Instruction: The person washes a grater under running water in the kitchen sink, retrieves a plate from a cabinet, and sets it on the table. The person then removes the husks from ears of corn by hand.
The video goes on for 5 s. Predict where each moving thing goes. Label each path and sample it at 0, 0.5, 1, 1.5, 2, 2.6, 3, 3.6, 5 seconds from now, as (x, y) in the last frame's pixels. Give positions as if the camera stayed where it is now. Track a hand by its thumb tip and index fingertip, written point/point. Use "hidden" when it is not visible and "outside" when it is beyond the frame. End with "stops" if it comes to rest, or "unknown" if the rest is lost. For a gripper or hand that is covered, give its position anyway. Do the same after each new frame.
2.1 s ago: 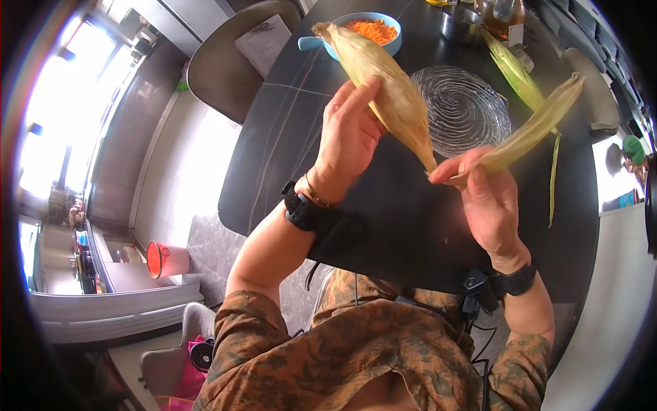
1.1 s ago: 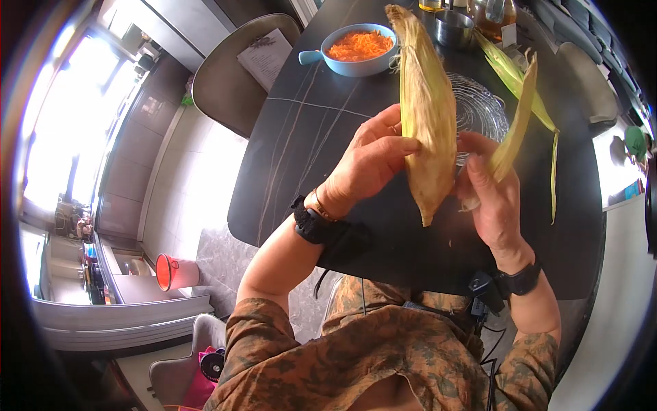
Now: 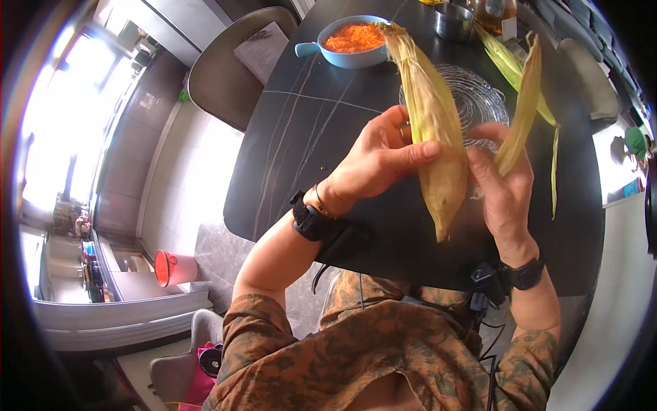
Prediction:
ear of corn in pale yellow husk: (433, 128) (419, 126) (447, 144) (449, 151) (436, 154) (407, 124) (411, 123) (387, 112) (408, 133)
bunch of pale corn husk leaves: (521, 118) (455, 153) (487, 114) (500, 115) (499, 119) (498, 111) (467, 139) (516, 164) (466, 139)
left hand: (434, 144)/(438, 121) (441, 147)/(438, 125) (443, 151)/(445, 135) (444, 154)/(445, 139) (428, 132)/(439, 128) (391, 97)/(404, 94) (405, 105)/(405, 94) (351, 84)/(370, 82) (380, 98)/(408, 95)
right hand: (470, 153)/(478, 130) (440, 179)/(450, 143) (471, 146)/(467, 138) (480, 139)/(478, 139) (472, 149)/(472, 148) (479, 156)/(476, 134) (434, 180)/(450, 161) (490, 179)/(488, 159) (458, 165)/(448, 147)

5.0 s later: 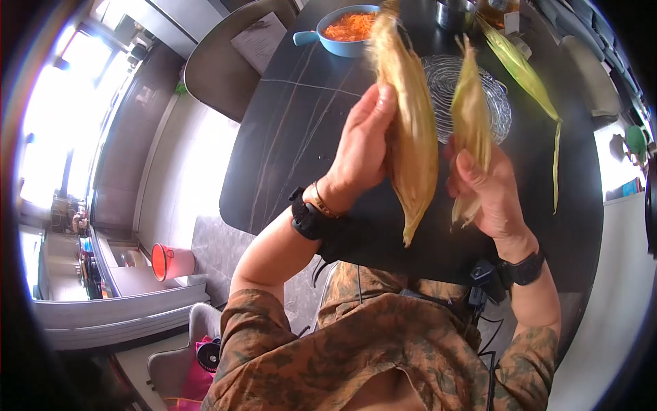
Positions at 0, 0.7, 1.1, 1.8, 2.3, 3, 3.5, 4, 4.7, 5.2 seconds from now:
ear of corn in pale yellow husk: (411, 121) (420, 132) (393, 116) (378, 116) (337, 94) (420, 138) (445, 115) (438, 123) (450, 138) (448, 135)
bunch of pale corn husk leaves: (471, 128) (464, 144) (495, 136) (506, 139) (518, 138) (459, 154) (476, 143) (485, 138) (507, 136) (502, 131)
left hand: (382, 84)/(410, 83) (453, 139)/(432, 99) (403, 94)/(393, 75) (355, 80)/(363, 76) (303, 60)/(323, 56) (410, 109)/(424, 101) (444, 132)/(441, 116) (418, 120)/(434, 120) (439, 125)/(455, 129) (463, 167)/(444, 118)
right hand: (463, 155)/(451, 137) (449, 169)/(438, 155) (480, 152)/(461, 136) (494, 144)/(481, 161) (511, 156)/(488, 164) (441, 181)/(427, 170) (453, 162)/(454, 142) (467, 152)/(459, 147) (484, 134)/(474, 130) (482, 133)/(475, 130)

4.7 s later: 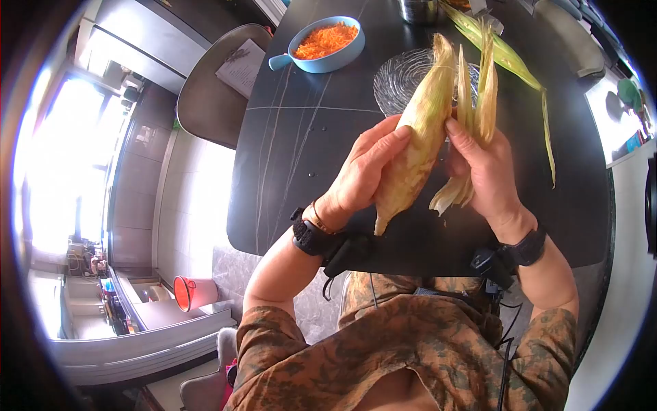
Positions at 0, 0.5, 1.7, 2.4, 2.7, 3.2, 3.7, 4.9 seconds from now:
ear of corn in pale yellow husk: (420, 134) (416, 131) (417, 149) (412, 152) (414, 149) (414, 142) (412, 144) (385, 139)
bunch of pale corn husk leaves: (478, 118) (471, 115) (477, 114) (471, 120) (475, 117) (475, 115) (484, 111) (428, 153)
left hand: (403, 124)/(426, 123) (434, 160)/(413, 114) (421, 138)/(424, 130) (438, 165)/(418, 137) (430, 146)/(419, 136) (422, 139)/(417, 133) (427, 150)/(416, 134) (362, 104)/(394, 102)
right hand: (452, 122)/(445, 120) (449, 121)/(444, 120) (454, 122)/(446, 128) (443, 129)/(442, 128) (450, 127)/(445, 128) (455, 125)/(445, 130) (454, 122)/(446, 121) (400, 195)/(413, 156)

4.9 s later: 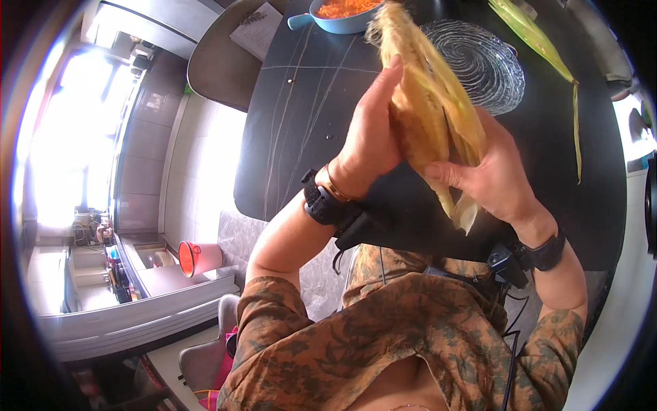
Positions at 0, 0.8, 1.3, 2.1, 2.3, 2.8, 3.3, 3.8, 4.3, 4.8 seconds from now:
ear of corn in pale yellow husk: (417, 105) (430, 92) (428, 92) (426, 88) (434, 90) (447, 87) (458, 106) (448, 110) (422, 92) (393, 85)
bunch of pale corn husk leaves: (464, 125) (488, 108) (481, 111) (484, 107) (494, 107) (526, 104) (532, 96) (531, 99) (536, 109) (528, 100)
left hand: (394, 64)/(428, 68) (420, 72)/(424, 54) (417, 72)/(418, 48) (436, 82)/(403, 44) (427, 77)/(414, 45) (444, 91)/(438, 55) (459, 116)/(466, 96) (456, 103)/(457, 86) (400, 62)/(432, 72) (353, 51)/(394, 50)
right hand: (430, 167)/(446, 127) (460, 124)/(462, 129) (453, 132)/(452, 135) (457, 130)/(457, 110) (460, 129)/(461, 105) (484, 107)/(485, 96) (503, 87)/(497, 86) (497, 98)/(493, 87) (513, 97)/(492, 86) (528, 81)/(491, 66)

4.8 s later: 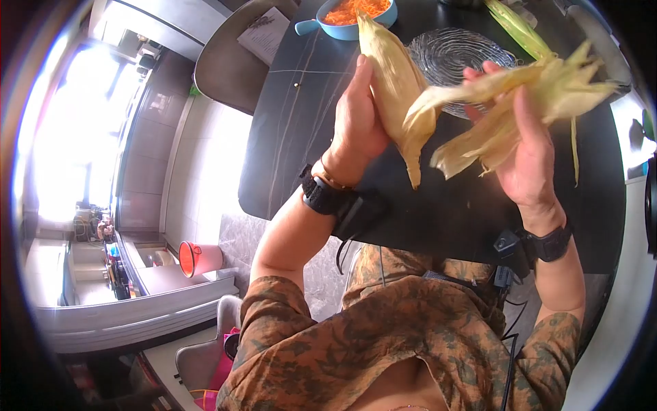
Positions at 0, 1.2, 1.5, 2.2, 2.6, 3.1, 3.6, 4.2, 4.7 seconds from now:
ear of corn in pale yellow husk: (396, 90) (429, 91) (412, 89) (425, 100) (412, 93) (415, 102) (424, 107) (453, 118) (455, 135)
bunch of pale corn husk leaves: (524, 105) (513, 106) (526, 112) (522, 103) (529, 98) (507, 103) (540, 96) (529, 102) (520, 98)
left hand: (359, 58)/(398, 57) (452, 105)/(428, 72) (420, 94)/(420, 79) (415, 99)/(442, 92) (401, 96)/(425, 81) (418, 87)/(434, 87) (433, 104)/(448, 107) (458, 120)/(465, 108) (474, 167)/(463, 134)
right hand: (523, 87)/(488, 73) (477, 113)/(468, 101) (490, 110)/(479, 104) (506, 104)/(500, 132) (513, 96)/(509, 125) (489, 115)/(488, 149) (531, 79)/(505, 73) (494, 100)/(483, 94) (493, 91)/(487, 92)

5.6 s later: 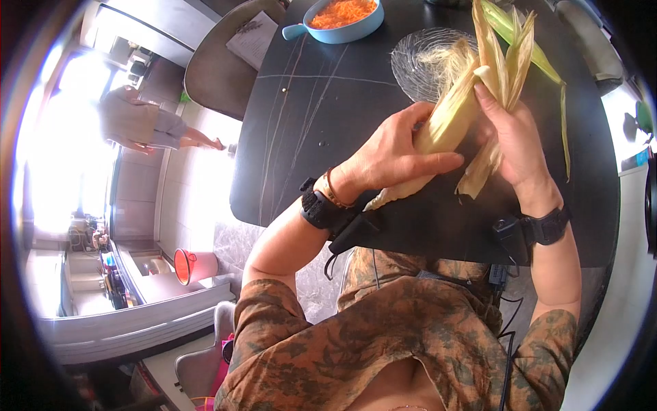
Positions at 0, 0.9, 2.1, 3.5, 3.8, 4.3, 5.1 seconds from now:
ear of corn in pale yellow husk: (439, 136) (434, 126) (421, 143) (360, 95) (339, 84) (383, 100) (396, 109)
bunch of pale corn husk leaves: (501, 92) (514, 93) (509, 111) (502, 108) (501, 96) (479, 105) (520, 114)
left hand: (461, 163)/(440, 130) (437, 102)/(448, 121) (423, 97)/(452, 122) (310, 69)/(339, 65) (284, 79)/(314, 61) (332, 66)/(370, 71) (392, 83)/(401, 84)
right hand: (480, 86)/(474, 94) (486, 90)/(482, 88) (470, 137)/(457, 109) (546, 97)/(470, 65) (515, 84)/(473, 76) (465, 123)/(445, 102) (497, 94)/(484, 109)

